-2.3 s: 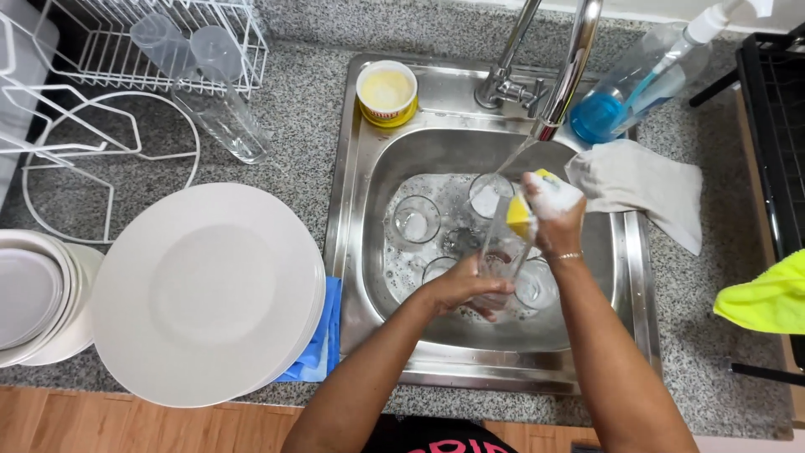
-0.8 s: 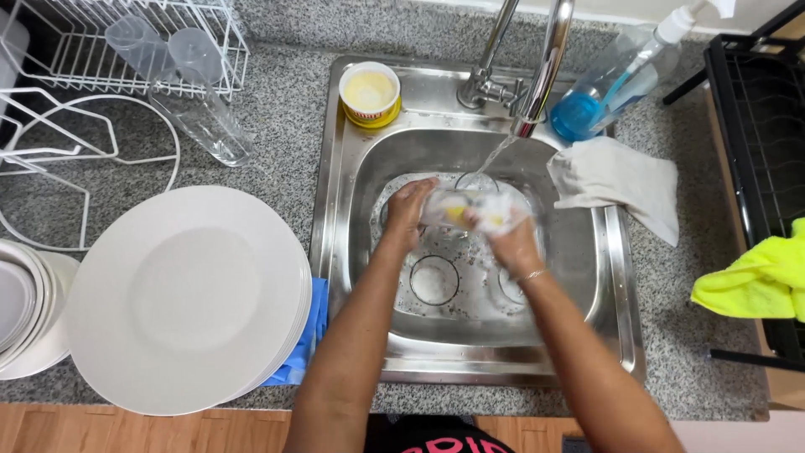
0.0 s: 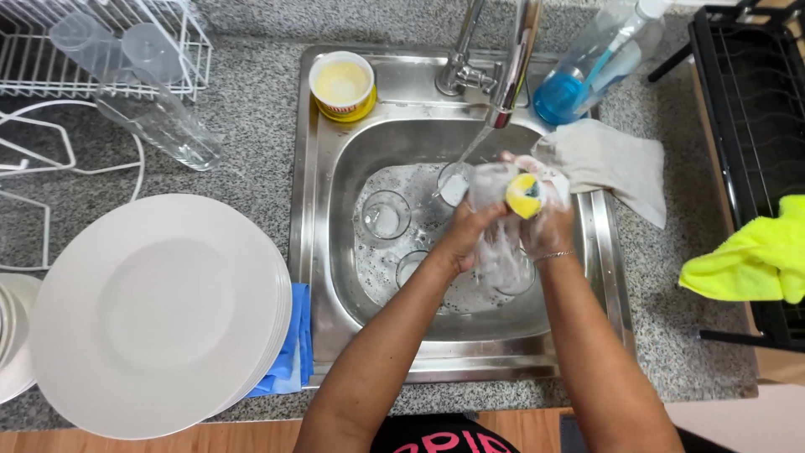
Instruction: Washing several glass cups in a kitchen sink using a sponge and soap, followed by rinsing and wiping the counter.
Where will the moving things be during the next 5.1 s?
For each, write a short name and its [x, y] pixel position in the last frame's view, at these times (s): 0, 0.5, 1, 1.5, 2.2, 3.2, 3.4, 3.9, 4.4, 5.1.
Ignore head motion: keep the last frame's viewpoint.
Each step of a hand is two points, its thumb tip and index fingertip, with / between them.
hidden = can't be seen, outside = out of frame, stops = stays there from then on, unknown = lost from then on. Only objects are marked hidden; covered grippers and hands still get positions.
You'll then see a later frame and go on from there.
tall clear drinking glass: [499, 233] [506, 193] [525, 203] [514, 211] [514, 193] stops
tall clear drinking glass: [163, 128] [163, 128] [163, 128] [163, 128] [163, 128] [163, 128] [118, 138] [130, 139] [332, 186] [490, 258]
yellow and green sponge: [525, 195] [542, 253] [566, 263] [573, 246] [565, 254] [433, 215] [418, 219] [453, 237] [482, 210] [528, 172]
left hand: [511, 203]/[504, 188] [513, 177]/[491, 179] [538, 227]/[520, 184] [527, 233]/[511, 185] [525, 214]/[510, 159] [109, 113]/[28, 103] [137, 122]/[87, 144] [148, 106]/[98, 135] [323, 169]/[304, 163] [505, 297]/[499, 254]
right hand: [534, 175]/[509, 163] [557, 243]/[555, 231] [587, 252]/[590, 239] [598, 224]/[592, 226] [580, 237]/[579, 235] [438, 218]/[435, 186] [421, 221]/[420, 189] [455, 248]/[457, 219] [494, 188]/[492, 179] [521, 167]/[533, 159]

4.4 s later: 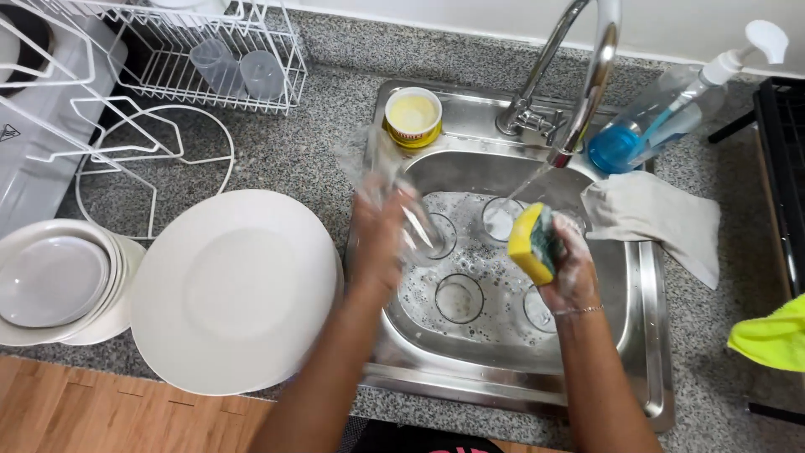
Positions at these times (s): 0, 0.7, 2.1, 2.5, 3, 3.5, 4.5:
tall clear drinking glass: [400, 201] [530, 290] [504, 269] [493, 250] [497, 240] [511, 239] [480, 221]
yellow and green sponge: [535, 243] [585, 213] [486, 253] [474, 233] [533, 228] [542, 235] [599, 274]
left hand: [402, 184]/[383, 177] [549, 326]/[546, 286] [488, 227]/[487, 228] [480, 197]/[476, 199] [483, 226]/[493, 231] [529, 275]/[521, 257] [508, 214]/[479, 194]
right hand: [549, 224]/[548, 215] [579, 208]/[591, 202] [503, 307]/[494, 291] [465, 275]/[474, 258] [510, 237]/[530, 220] [539, 197]/[559, 180] [638, 238]/[620, 264]

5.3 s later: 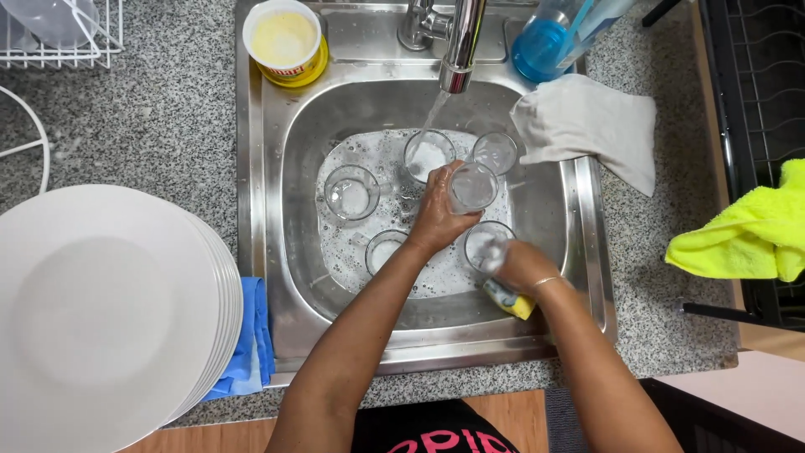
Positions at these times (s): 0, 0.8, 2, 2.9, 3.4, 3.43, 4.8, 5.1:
tall clear drinking glass: [469, 190] [488, 201] [426, 203] [424, 230] [437, 226] [435, 220] [431, 203] [431, 183]
yellow and green sponge: [509, 297] [541, 283] [513, 234] [479, 186] [408, 129] [410, 130] [288, 34] [288, 34]
left hand: [478, 216]/[461, 164] [493, 228]/[479, 182] [431, 229]/[414, 182] [440, 233]/[421, 183] [423, 211]/[429, 201] [420, 207]/[426, 198] [418, 188]/[419, 185] [398, 18]/outside
right hand: [487, 278]/[492, 264] [508, 258]/[505, 237] [480, 208]/[477, 167] [470, 176]/[475, 143] [394, 127]/[398, 105] [398, 130]/[401, 108] [424, 232]/[434, 220] [430, 194]/[446, 168]

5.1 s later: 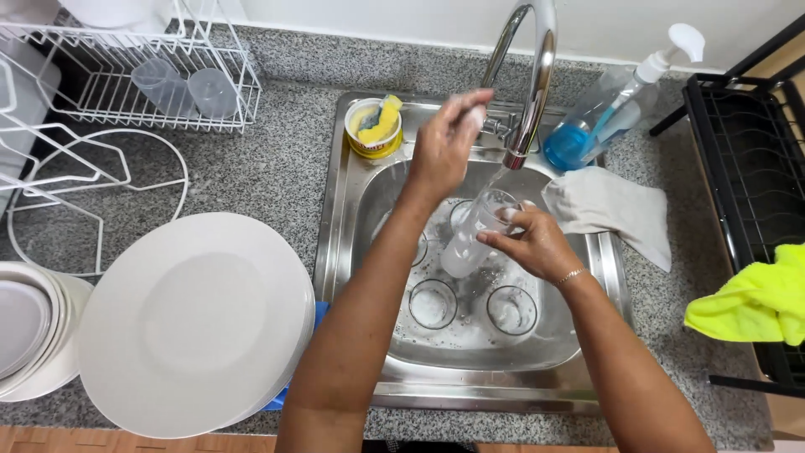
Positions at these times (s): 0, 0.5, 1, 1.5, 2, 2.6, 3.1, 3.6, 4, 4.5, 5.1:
tall clear drinking glass: [478, 234] [469, 197] [465, 239] [463, 241] [470, 225] [470, 231] [466, 224] [470, 255] [465, 260] [478, 249] [475, 233]
left hand: [478, 115]/[492, 97] [424, 194]/[423, 196] [480, 247]/[479, 255] [490, 258]/[481, 240] [490, 256]/[472, 232] [492, 262]/[467, 237] [495, 258]/[469, 235] [479, 255]/[490, 268] [480, 231]/[462, 226] [469, 204]/[477, 222] [489, 215]/[460, 198]
right hand: [477, 242]/[490, 223] [512, 165]/[499, 177] [461, 180]/[448, 181] [460, 165]/[465, 203] [491, 122]/[497, 118] [503, 117]/[501, 123] [485, 194]/[470, 199] [469, 173]/[479, 203] [467, 194]/[472, 211] [510, 219]/[479, 224] [479, 209]/[479, 223]

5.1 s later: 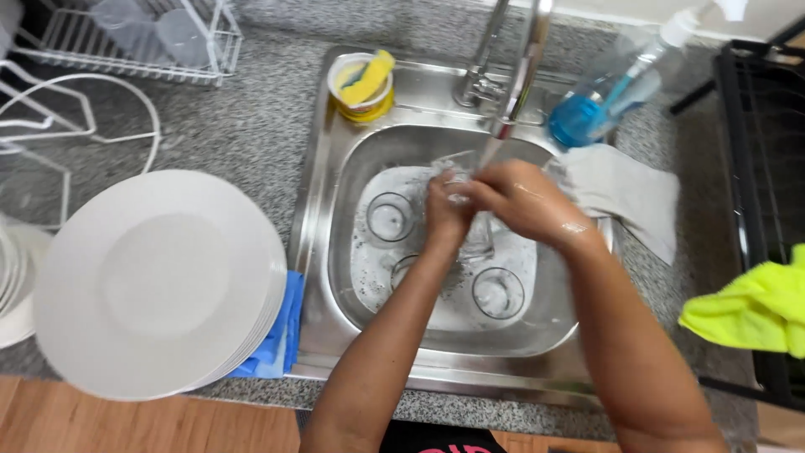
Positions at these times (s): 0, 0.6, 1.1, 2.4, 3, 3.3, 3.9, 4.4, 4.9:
tall clear drinking glass: [465, 211] [453, 213] hidden hidden [453, 215] [445, 246] [447, 227] [436, 205] [447, 214]
white dish cloth: [623, 191] [586, 235] [216, 131] [321, 192] [659, 223] stops
left hand: [484, 193]/[455, 173] [477, 220]/[449, 186] [386, 208]/[369, 174] [420, 196]/[393, 171] [476, 222]/[442, 184] [465, 226]/[435, 196] [447, 199]/[463, 220] [429, 189]/[428, 196] [427, 195]/[439, 212]
right hand: [466, 184]/[468, 200] [602, 224]/[590, 213] [242, 125]/[214, 111] [331, 174]/[313, 170] [534, 200]/[549, 162] [420, 201]/[451, 193] [447, 164]/[455, 181] [430, 221]/[418, 213] [450, 206]/[456, 215]

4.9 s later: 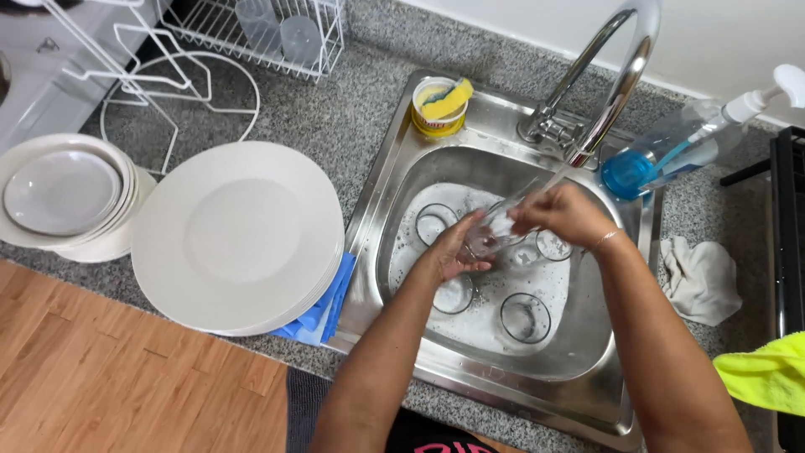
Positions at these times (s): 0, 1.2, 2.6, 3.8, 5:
tall clear drinking glass: [501, 226] [498, 209] [505, 231] [499, 233] [511, 219]
left hand: [484, 207]/[488, 227] [484, 193]/[481, 191] [522, 237]/[517, 261] [521, 253]/[510, 254] [489, 198]/[480, 199]
right hand: [509, 217]/[512, 227] [538, 185]/[521, 201] [531, 164]/[505, 180] [516, 175]/[503, 171] [542, 194]/[544, 200]

